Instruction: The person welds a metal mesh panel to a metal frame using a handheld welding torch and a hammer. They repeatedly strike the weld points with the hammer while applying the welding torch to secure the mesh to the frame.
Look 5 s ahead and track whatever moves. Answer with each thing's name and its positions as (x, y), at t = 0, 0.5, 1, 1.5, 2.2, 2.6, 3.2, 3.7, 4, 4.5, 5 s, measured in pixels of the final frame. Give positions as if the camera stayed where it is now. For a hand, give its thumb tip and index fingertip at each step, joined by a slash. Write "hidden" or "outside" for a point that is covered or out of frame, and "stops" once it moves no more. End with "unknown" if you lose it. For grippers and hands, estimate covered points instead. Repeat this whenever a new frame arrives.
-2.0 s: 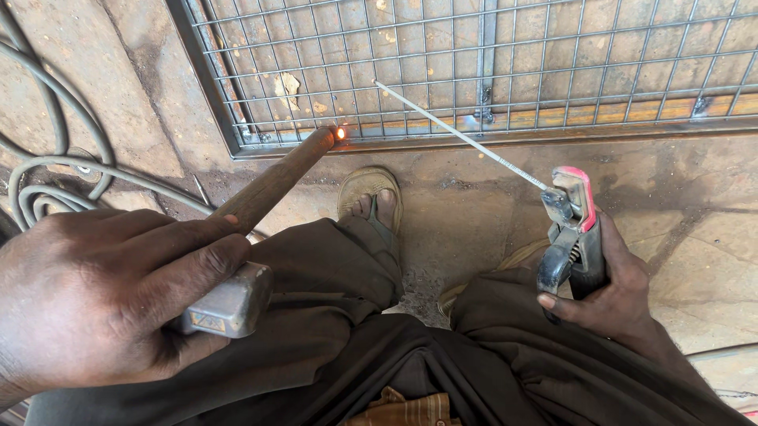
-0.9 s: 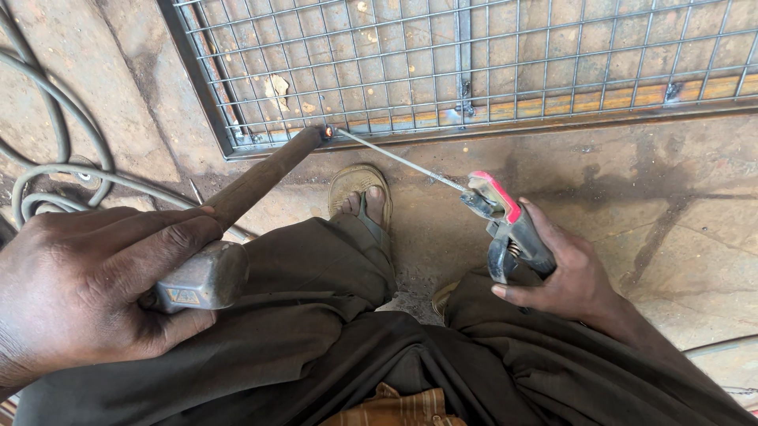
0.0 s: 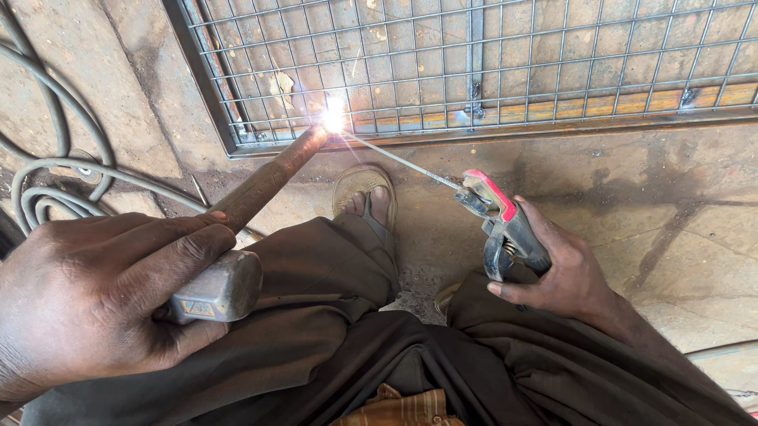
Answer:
wooden-handled hammer: (240, 214) (239, 216) (245, 227) (308, 190) (239, 223) (247, 209) (244, 206) (244, 207) (234, 213) (239, 213) (211, 197)
red and black electrode holder with welding rod: (503, 225) (549, 228) (627, 253) (638, 269) (619, 254) (605, 249) (517, 249) (520, 248) (546, 240) (573, 238) (588, 237)
left hand: (221, 313)/(226, 226) (221, 304)/(228, 222) (236, 321)/(232, 234) (279, 291)/(278, 199) (231, 315)/(207, 229) (236, 300)/(222, 213) (231, 304)/(225, 214) (227, 307)/(218, 219) (238, 321)/(209, 224) (215, 282)/(183, 204) (219, 283)/(189, 203)
right hand: (496, 287)/(522, 196) (520, 288)/(556, 199) (581, 303)/(639, 229) (584, 316)/(646, 244) (574, 304)/(627, 230) (566, 303)/(614, 225) (506, 302)/(540, 218) (505, 303)/(543, 218) (519, 292)/(574, 212) (531, 285)/(584, 207) (544, 286)/(601, 209)

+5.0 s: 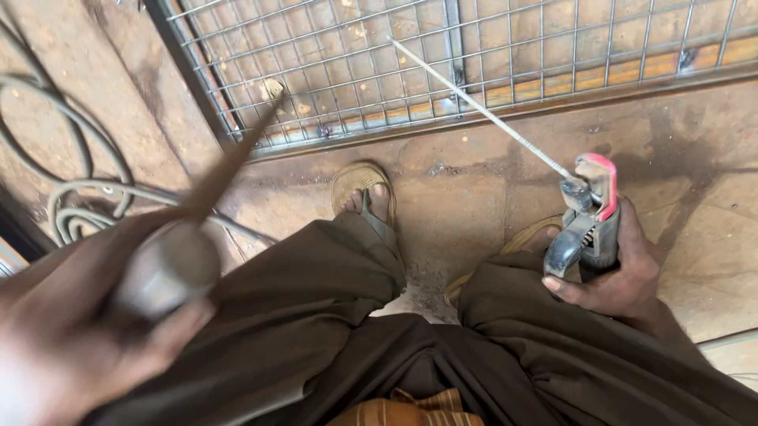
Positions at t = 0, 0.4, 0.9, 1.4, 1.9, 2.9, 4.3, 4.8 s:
wooden-handled hammer: (201, 204) (187, 215) (209, 223) (218, 227) (248, 218) (230, 209) stops
red and black electrode holder with welding rod: (589, 218) (585, 220) (535, 227) (534, 225) (533, 224) (487, 240) stops
left hand: (214, 285)/(180, 211) (217, 296)/(189, 214) (223, 308)/(204, 221) (221, 311)/(207, 221) (224, 341)/(254, 249) (215, 309)/(223, 236) (218, 319)/(226, 236) (218, 316)/(223, 234)
right hand: (547, 272)/(601, 188) (542, 271)/(593, 189) (520, 288)/(562, 197) (516, 287)/(558, 195) (515, 286)/(553, 193) (486, 289)/(498, 210) stops

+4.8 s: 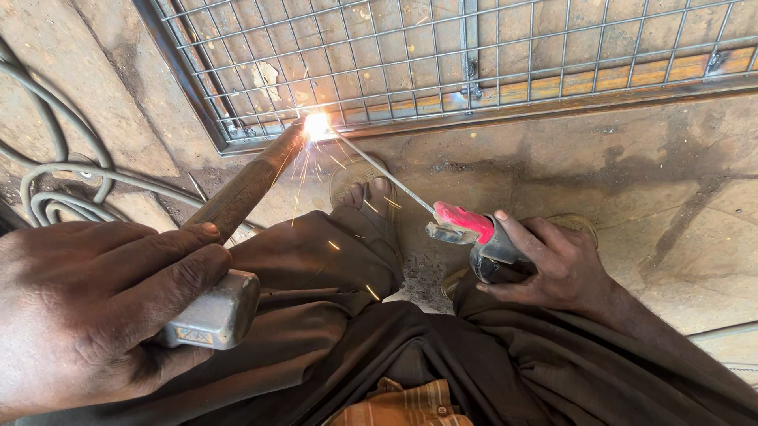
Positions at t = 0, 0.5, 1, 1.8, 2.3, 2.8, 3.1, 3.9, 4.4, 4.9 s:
wooden-handled hammer: (223, 220) (220, 220) (227, 218) (222, 217) (302, 235) (318, 229) (310, 227) (315, 237) stops
red and black electrode holder with welding rod: (486, 239) (487, 237) (638, 198) (598, 214) (623, 230) (588, 249) (580, 256) (577, 260) stops
left hand: (215, 335)/(219, 250) (211, 332)/(215, 252) (204, 323)/(215, 237) (199, 310)/(213, 218) (272, 341)/(264, 249) (292, 342)/(295, 239) (298, 338)/(293, 236) (315, 342)/(296, 260) (317, 345)/(293, 256) (312, 350)/(297, 252)
right hand: (486, 291)/(501, 212) (486, 289)/(502, 209) (587, 255)/(632, 182) (547, 272)/(623, 190) (565, 287)/(652, 205) (545, 308)/(627, 227) (550, 315)/(618, 233) (547, 315)/(609, 234) stops

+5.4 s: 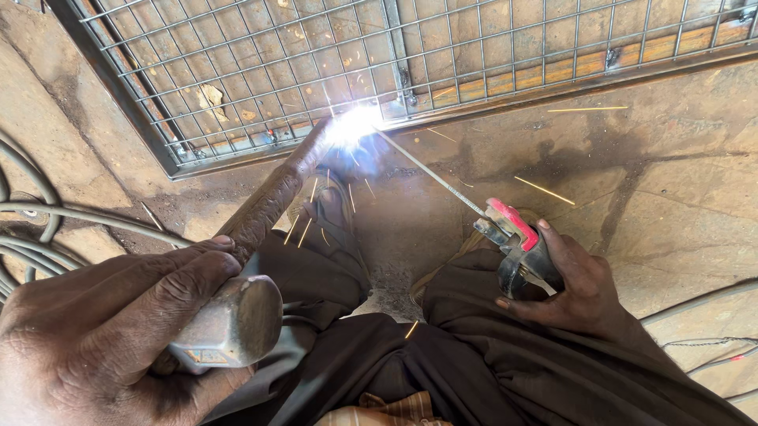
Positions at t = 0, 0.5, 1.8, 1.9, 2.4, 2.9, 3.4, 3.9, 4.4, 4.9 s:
wooden-handled hammer: (246, 235) (242, 237) (269, 222) (269, 223) (288, 213) (370, 182) (445, 182) (467, 167) (413, 168) (437, 168)
red and black electrode holder with welding rod: (519, 247) (516, 245) (600, 222) (604, 227) (597, 228) (612, 246) (626, 241) (644, 301) (717, 320) (664, 273)
left hand: (248, 349)/(223, 252) (245, 345)/(226, 245) (254, 305)/(237, 212) (258, 308)/(239, 213) (270, 297)/(259, 204) (335, 268)/(328, 165) (407, 295)/(427, 209) (434, 273)/(432, 176) (350, 275)/(383, 188) (394, 279)/(411, 197)
right hand: (499, 307)/(541, 219) (499, 306)/(541, 218) (539, 270)/(630, 201) (538, 270)/(634, 208) (542, 263)/(636, 207) (554, 286)/(647, 230) (567, 291)/(660, 224) (566, 322)/(678, 293) (610, 330)/(757, 320) (570, 306)/(708, 271)

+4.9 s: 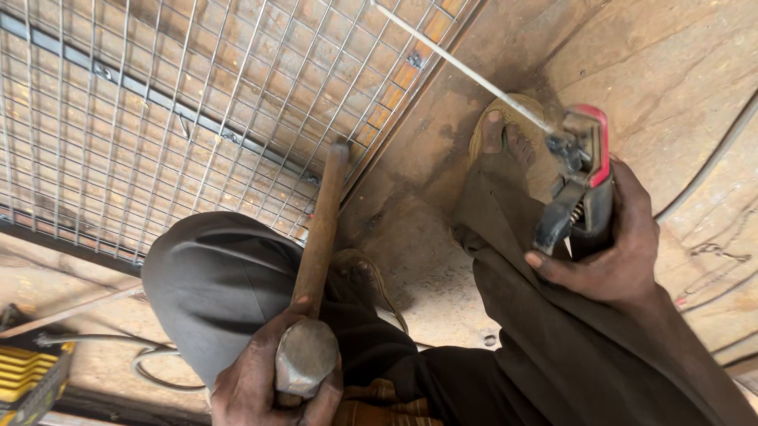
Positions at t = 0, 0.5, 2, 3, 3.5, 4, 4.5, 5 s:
wooden-handled hammer: (315, 272) (319, 270) (340, 323) (335, 295) (311, 277) (316, 271) (327, 271) (324, 277)
red and black electrode holder with welding rod: (580, 180) (592, 182) (549, 216) (582, 206) (566, 202) (562, 203) (538, 210) (531, 208)
left hand: (333, 351)/(300, 309) (326, 351)/(295, 309) (337, 403)/(342, 386) (315, 356)/(303, 354) (305, 364)/(278, 337) (330, 350)/(293, 326) (328, 357)/(307, 341) (317, 361)/(300, 353)
right hand: (531, 252)/(608, 157) (539, 256)/(627, 163) (561, 259)/(572, 177) (574, 241)/(599, 171) (552, 250)/(592, 167) (546, 255)/(585, 170) (545, 256)/(560, 177) (537, 256)/(549, 178)

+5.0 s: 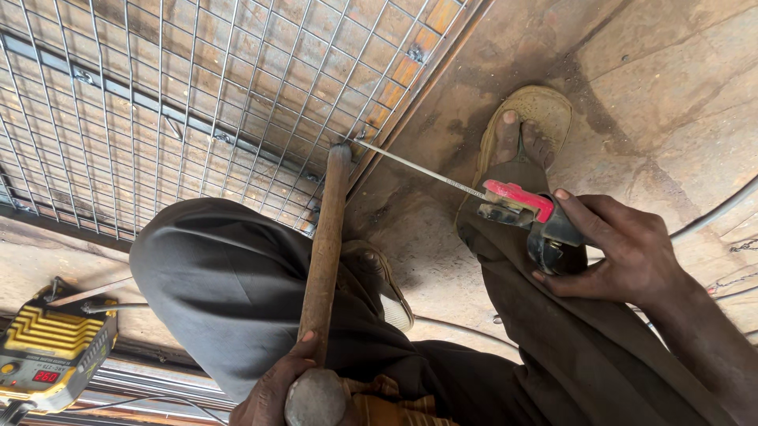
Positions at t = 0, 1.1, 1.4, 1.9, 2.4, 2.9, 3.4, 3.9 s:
red and black electrode holder with welding rod: (539, 222) (540, 228) (539, 225) (539, 226) (520, 236) (589, 208) (538, 191) (537, 189)
left hand: (313, 370)/(298, 361) (320, 371)/(299, 355) (324, 383)/(299, 359) (319, 383)/(306, 364) (333, 375)/(300, 355) (318, 368)/(306, 361) (321, 363)/(310, 360) (324, 378)/(317, 357)
right hand: (542, 270)/(561, 194) (541, 271)/(556, 195) (543, 272)/(556, 193) (540, 272)/(555, 194) (547, 296)/(543, 206) (579, 294)/(628, 170) (543, 275)/(574, 163) (541, 273)/(570, 161)

